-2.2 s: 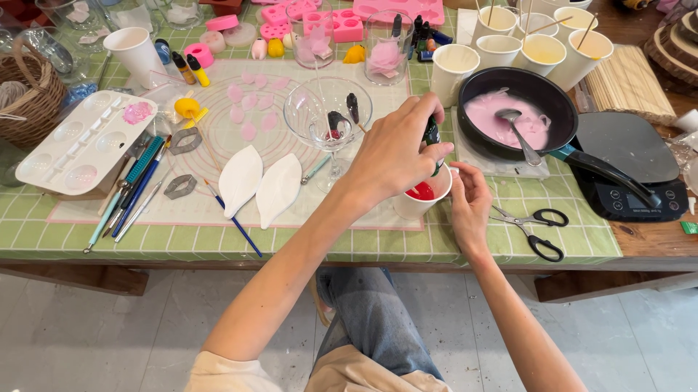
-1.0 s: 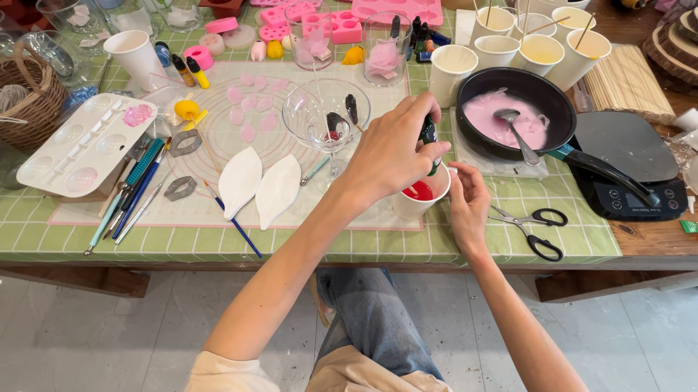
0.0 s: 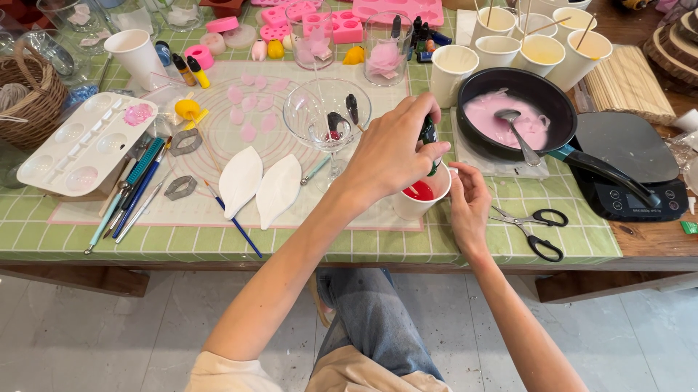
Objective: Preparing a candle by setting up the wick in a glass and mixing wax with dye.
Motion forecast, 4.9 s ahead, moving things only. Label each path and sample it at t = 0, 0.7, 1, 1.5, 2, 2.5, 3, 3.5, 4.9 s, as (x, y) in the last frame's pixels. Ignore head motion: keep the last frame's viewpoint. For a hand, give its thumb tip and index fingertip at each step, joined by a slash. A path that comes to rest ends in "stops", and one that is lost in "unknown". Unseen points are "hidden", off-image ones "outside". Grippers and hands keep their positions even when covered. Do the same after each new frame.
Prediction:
silver bottle cap: (453, 171) (452, 171) (452, 171) (453, 171) (454, 172) (454, 171) (456, 171) (456, 171) (470, 164)
right hand: (452, 175)/(450, 164) (451, 175)/(449, 165) (452, 175)/(449, 165) (452, 176)/(450, 165) (452, 176)/(450, 165) (454, 176)/(451, 166) (454, 176)/(451, 166) (455, 176)/(453, 165) (469, 169)/(473, 155)

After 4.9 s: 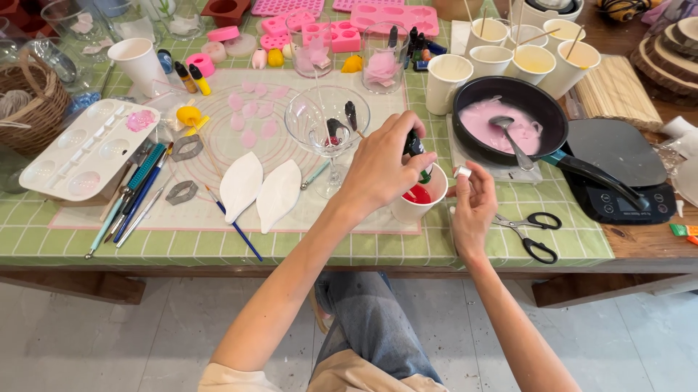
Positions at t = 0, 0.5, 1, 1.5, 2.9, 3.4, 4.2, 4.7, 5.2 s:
green glass bottle: (414, 149) (393, 129) (390, 132) (368, 154) (290, 172) (224, 199) outside (17, 188) (17, 188)
silver bottle cap: (462, 173) (471, 100) (408, 87) (343, 126) (231, 162) (155, 200) outside outside hidden
wooden stirring stick: (410, 195) (410, 195) (410, 195) (410, 195) (410, 195) (410, 195) (410, 195) (410, 195) (392, 166)
left hand: (432, 158)/(415, 137) (374, 128)/(372, 123) (357, 135)/(371, 129) (332, 149)/(372, 139) (264, 185)/(275, 172) (242, 208)/(213, 180) (26, 193)/outside (214, 214)/(211, 210) (397, 163)/(395, 165)
right hand: (461, 178)/(465, 165) (478, 107)/(475, 78) (432, 93)/(413, 60) (393, 116)/(355, 100) (292, 159)/(286, 131) (208, 193)/(220, 175) (235, 234)/(232, 222) (454, 210)/(501, 164) (408, 217)/(433, 173)

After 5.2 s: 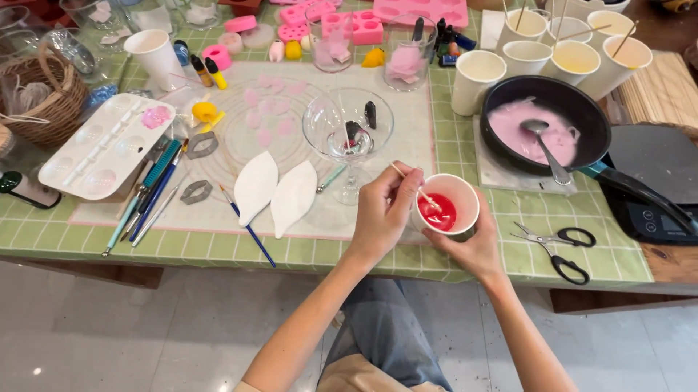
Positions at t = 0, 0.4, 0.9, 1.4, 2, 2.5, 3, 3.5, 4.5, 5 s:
paper cup of red wax: (447, 207) (455, 213) (462, 208) (479, 198) stops
wooden stirring stick: (416, 186) (446, 212) (459, 190) (493, 168) (484, 156) (488, 164) (487, 162) (480, 162) stops
left hand: (420, 179)/(417, 180) (452, 211)/(446, 208) (465, 184)/(458, 184) (517, 147)/(505, 153) (505, 143)/(498, 138) (513, 149)/(498, 154) (507, 149)/(502, 153) (500, 148)/(496, 137) (500, 152)/(494, 145) (498, 149)/(489, 149)
right hand: (427, 231)/(456, 185) (431, 234)/(468, 183) (434, 227)/(465, 181) (448, 208)/(488, 174) (447, 209)/(484, 176) (448, 210)/(485, 174) (449, 210)/(485, 174) (447, 211)/(483, 176) (445, 214)/(478, 174) (445, 213)/(475, 175)

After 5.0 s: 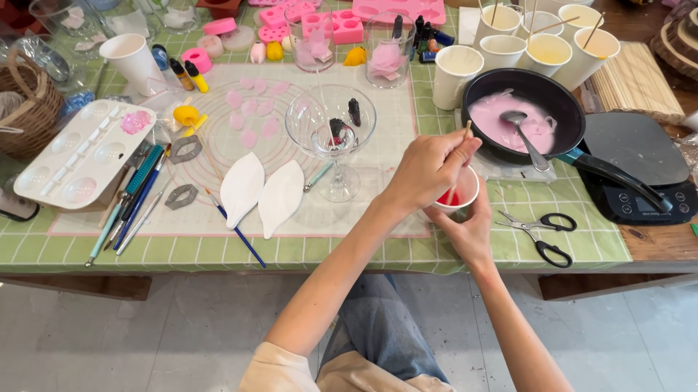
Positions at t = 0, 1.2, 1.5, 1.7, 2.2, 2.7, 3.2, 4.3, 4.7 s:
wooden stirring stick: (459, 161) (459, 162) (464, 162) (462, 164) (458, 164) (456, 167) (449, 160) (454, 171) (451, 179)
left hand: (474, 142)/(466, 143) (478, 150)/(473, 146) (481, 152)/(472, 143) (480, 153)/(476, 141) (474, 153)/(470, 139) (473, 150)/(468, 145) (462, 147)/(454, 159) (461, 161)/(459, 162) (459, 167)/(459, 166)

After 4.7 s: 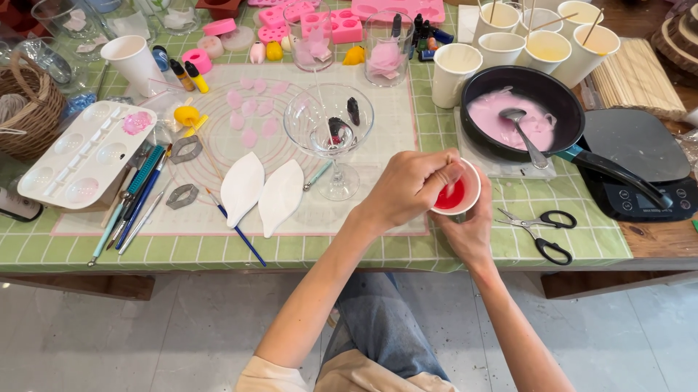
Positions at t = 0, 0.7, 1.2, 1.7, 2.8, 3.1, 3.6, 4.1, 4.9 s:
wooden stirring stick: (449, 177) (444, 156) (438, 160) (446, 162) (437, 174) (434, 178) (431, 178) (435, 167) (441, 154)
left hand: (457, 165)/(457, 164) (452, 139)/(444, 155) (455, 143)/(448, 151) (459, 146)/(451, 158) (437, 175)/(437, 178) (436, 178)/(435, 180) (428, 172)/(429, 174) (447, 147)/(439, 160) (458, 138)/(449, 149)
right hand: (427, 206)/(466, 163) (426, 205)/(459, 165) (423, 206)/(460, 162) (422, 206)/(458, 163) (428, 214)/(453, 172) stops

